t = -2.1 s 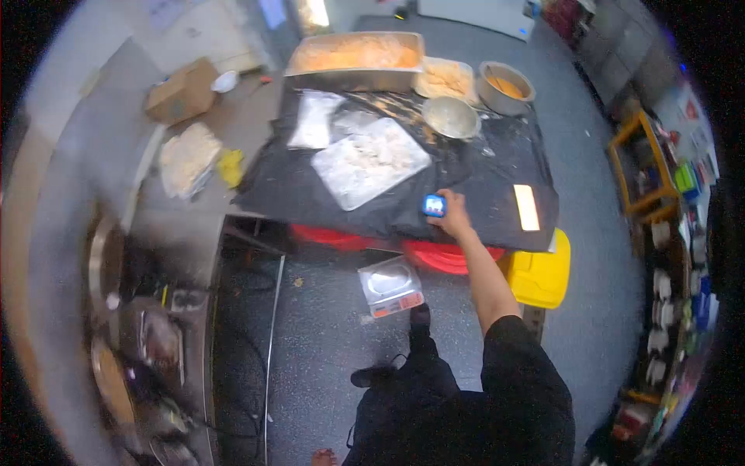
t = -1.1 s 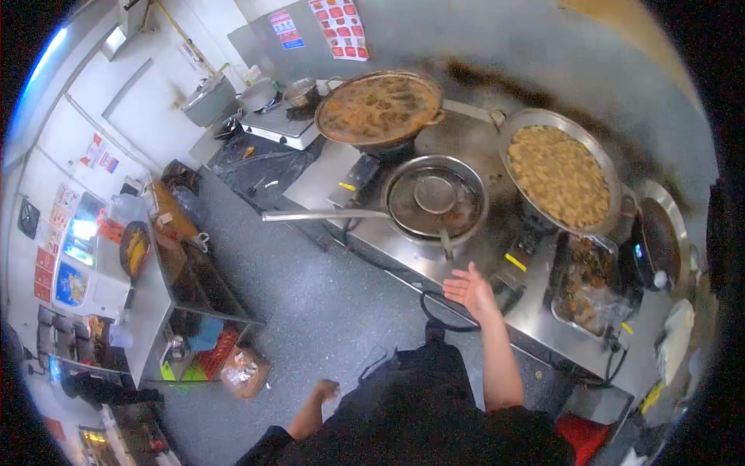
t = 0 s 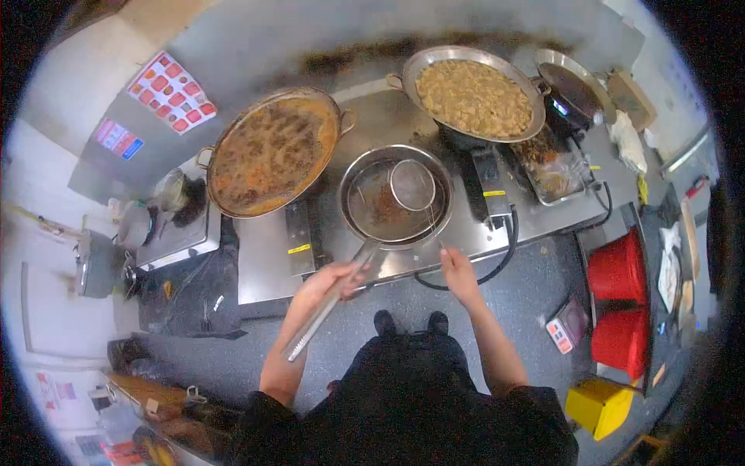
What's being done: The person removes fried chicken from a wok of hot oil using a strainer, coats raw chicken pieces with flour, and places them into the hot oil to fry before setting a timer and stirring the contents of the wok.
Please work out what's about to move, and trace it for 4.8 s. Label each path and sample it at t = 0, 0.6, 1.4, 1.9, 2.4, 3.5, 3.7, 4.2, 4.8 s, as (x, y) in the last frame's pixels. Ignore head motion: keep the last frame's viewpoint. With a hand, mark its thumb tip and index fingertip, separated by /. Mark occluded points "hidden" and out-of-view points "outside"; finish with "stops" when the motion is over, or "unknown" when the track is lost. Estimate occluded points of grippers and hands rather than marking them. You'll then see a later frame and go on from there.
large long-handled metal strainer: (390, 204) (375, 172) (276, 125) (203, 158) (206, 164) (241, 167) (244, 162) (244, 170) (246, 169)
small fine-mesh skimmer: (413, 185) (382, 194) (342, 125) (297, 180) (298, 166) (265, 120) (262, 124) (257, 124) (291, 105)
batch of fried chicken pieces: (274, 151) (274, 151) (274, 151) (274, 151) (274, 151) (256, 146) (255, 146) (250, 153) (252, 159)
left hand: (354, 267)/(364, 273) (393, 276)/(383, 266) (253, 272)/(249, 257) (193, 222)/(190, 225) (192, 214)/(187, 232) (225, 212)/(221, 222) (229, 211)/(226, 220) (217, 213)/(217, 222) (228, 221)/(226, 228)
right hand: (444, 256)/(445, 248) (431, 271)/(425, 263) (413, 227)/(413, 212) (336, 187)/(334, 179) (357, 163)/(350, 159) (298, 113)/(295, 112) (297, 112)/(295, 111) (279, 115)/(276, 112) (309, 111)/(314, 107)

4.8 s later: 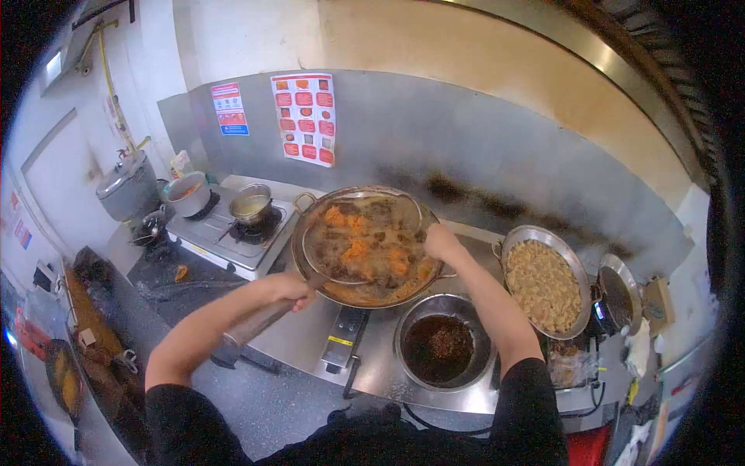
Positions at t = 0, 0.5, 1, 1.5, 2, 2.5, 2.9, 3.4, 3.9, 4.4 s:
large long-handled metal strainer: (343, 248) (347, 245) (348, 242) (340, 246) (389, 288) (465, 364) (451, 348) (428, 343) (424, 341) (431, 344)
small fine-mesh skimmer: (406, 214) (387, 220) (404, 226) (404, 231) (436, 235) (510, 319) (499, 317) (412, 238) (361, 251) (336, 249)
batch of fried chicken pieces: (359, 247) (349, 239) (349, 238) (339, 239) (392, 279) (473, 359) (458, 343) (429, 338) (419, 338) (429, 340)
scoop of fried chicken pieces: hidden hidden hidden hidden hidden hidden hidden hidden (361, 249) (340, 243)
left hand: (318, 295)/(312, 299) (331, 305)/(325, 310) (345, 316)/(341, 319) (341, 322)/(337, 325) (367, 373)/(361, 370) (424, 439)/(421, 431) (411, 417)/(409, 407) (391, 399)/(387, 396) (389, 398)/(388, 393) (393, 398)/(392, 381)
right hand: (431, 241)/(435, 238) (419, 247)/(416, 248) (415, 251)/(411, 242) (419, 261)/(414, 244) (473, 318)/(471, 297) (523, 395)/(526, 378) (498, 390)/(505, 374) (434, 290)/(435, 281) (391, 274)/(389, 270) (382, 284)/(379, 284)

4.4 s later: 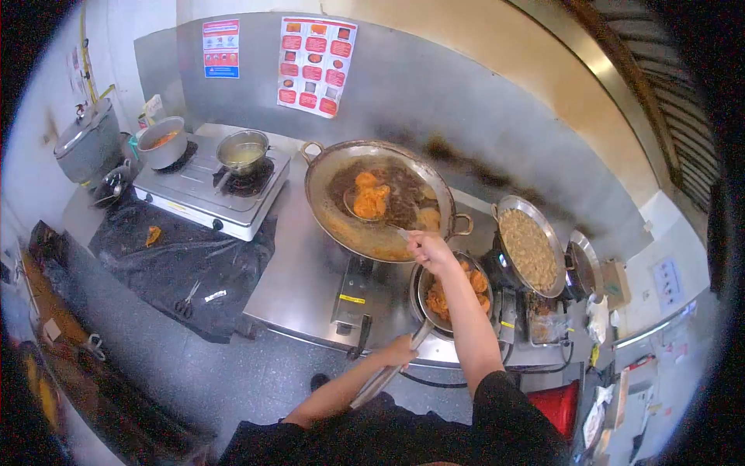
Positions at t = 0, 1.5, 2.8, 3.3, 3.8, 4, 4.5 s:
large long-handled metal strainer: (449, 297) (466, 298) (450, 298) (441, 299) (439, 300) (442, 298) (449, 297)
small fine-mesh skimmer: (365, 202) (439, 288) (421, 194) (352, 205) (366, 185) (356, 208) (344, 209)
batch of fried chicken pieces: (448, 294) (471, 293) (453, 293) (434, 295) (436, 295) (442, 295) (457, 289)
scoop of fried chicken pieces: (370, 196) (439, 287) hidden hidden hidden hidden hidden
left hand: (418, 353)/(412, 337) (427, 359)/(419, 351) (422, 357)/(414, 354) (420, 354)/(413, 349) (418, 351)/(412, 345) stops
right hand: (413, 238)/(411, 239) (478, 338)/(469, 332) (454, 249)/(455, 247) (395, 224)/(392, 226) (404, 227)/(404, 232) (413, 240)/(411, 242) (398, 250)/(398, 250)

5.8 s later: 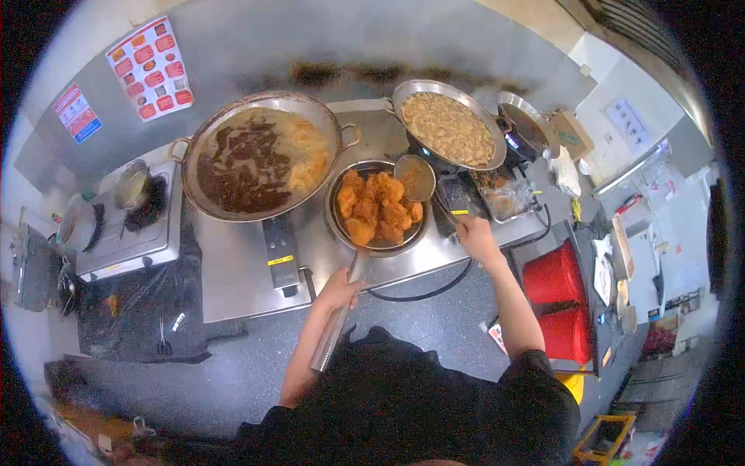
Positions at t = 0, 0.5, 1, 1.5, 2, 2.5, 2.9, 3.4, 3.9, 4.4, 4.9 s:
large long-handled metal strainer: (376, 212) (375, 212) (380, 210) (372, 213) (376, 210) (367, 215) (374, 207) (378, 214) (369, 227) (369, 221) (383, 206)
small fine-mesh skimmer: (414, 178) (402, 166) (418, 144) (250, 188) (280, 132) (222, 137) (197, 182) (356, 116) (407, 194) (421, 209) (415, 234)
batch of fried chicken pieces: (377, 206) (377, 207) (381, 204) (372, 211) (377, 204) (362, 218) (379, 199) (379, 209) (370, 221) (370, 214) (385, 199)
left hand: (364, 284)/(357, 279) (365, 286)/(359, 280) (365, 291)/(360, 284) (362, 289)/(355, 283) (360, 289)/(354, 282) (358, 287)/(353, 282) (360, 287)/(353, 278) (361, 299)/(355, 292) (342, 322)/(339, 307) (345, 322)/(343, 309) (364, 299)/(360, 285)
right hand: (460, 225)/(461, 228) (449, 227)/(445, 217) (450, 218)/(450, 206) (347, 189)/(343, 194) (329, 136)/(335, 139) (259, 152)/(253, 153) (250, 189)/(246, 191) (414, 163)/(406, 155) (454, 231)/(450, 221) (465, 265)/(465, 255) (460, 289)/(461, 275)

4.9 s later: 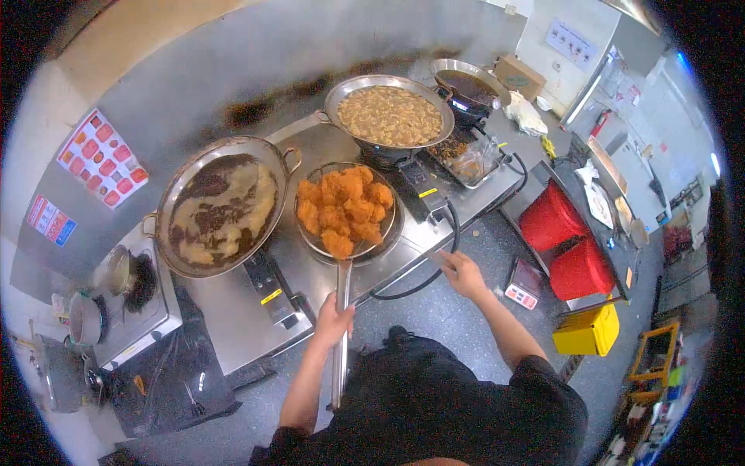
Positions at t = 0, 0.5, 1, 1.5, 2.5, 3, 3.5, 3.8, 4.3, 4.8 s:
left hand: (353, 308)/(346, 297) (361, 297)/(352, 291) (355, 285)/(339, 285) (436, 227)/(434, 228) (437, 236)/(432, 243) (598, 216)/(595, 215) (624, 202)/(622, 201) (625, 212)/(624, 211) stops
right hand: (447, 268)/(443, 254) (439, 270)/(436, 254) (504, 315)/(503, 309) (553, 314)/(551, 314) (598, 243)/(598, 249) (604, 192)/(604, 193) (619, 199)/(613, 197) (620, 204)/(614, 200) (616, 208)/(611, 204) (628, 197)/(619, 194)

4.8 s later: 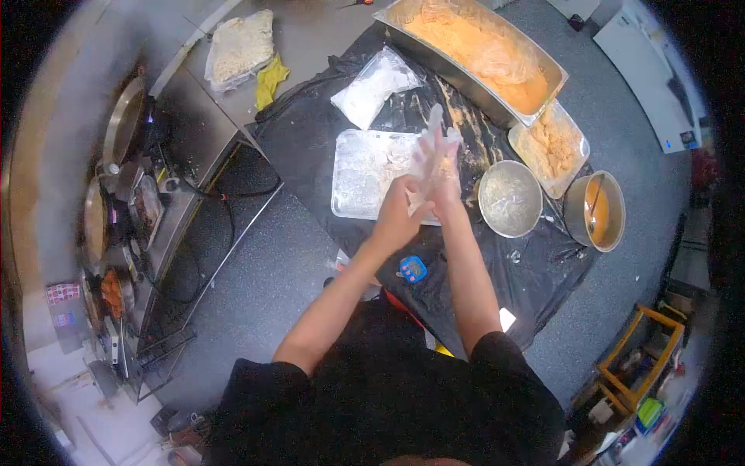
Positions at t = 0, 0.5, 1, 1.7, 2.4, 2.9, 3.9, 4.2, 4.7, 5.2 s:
rectangular metal tray of floured chicken: (384, 176) (395, 177) (386, 194) (269, 279) (194, 339) (161, 376) (103, 358) (110, 352) stops
handful of floured raw chicken: hidden hidden hidden hidden (158, 349) (137, 381) (77, 356) (85, 319) (88, 322) (91, 325)
left hand: (427, 203)/(428, 200) (346, 180)/(336, 182) (336, 199)/(338, 212) (228, 307)/(243, 307) (183, 373)/(193, 369) (164, 405)/(170, 400) (112, 380)/(114, 375) (114, 370)/(116, 366) stops
right hand: (459, 145)/(439, 131) (408, 179)/(419, 157) (404, 185)/(406, 168) (257, 278)/(256, 266) (170, 347)/(158, 325) (141, 377)/(142, 371) (80, 349)/(81, 346) (84, 313)/(86, 306) (95, 333)/(93, 326) (112, 346)/(108, 344)

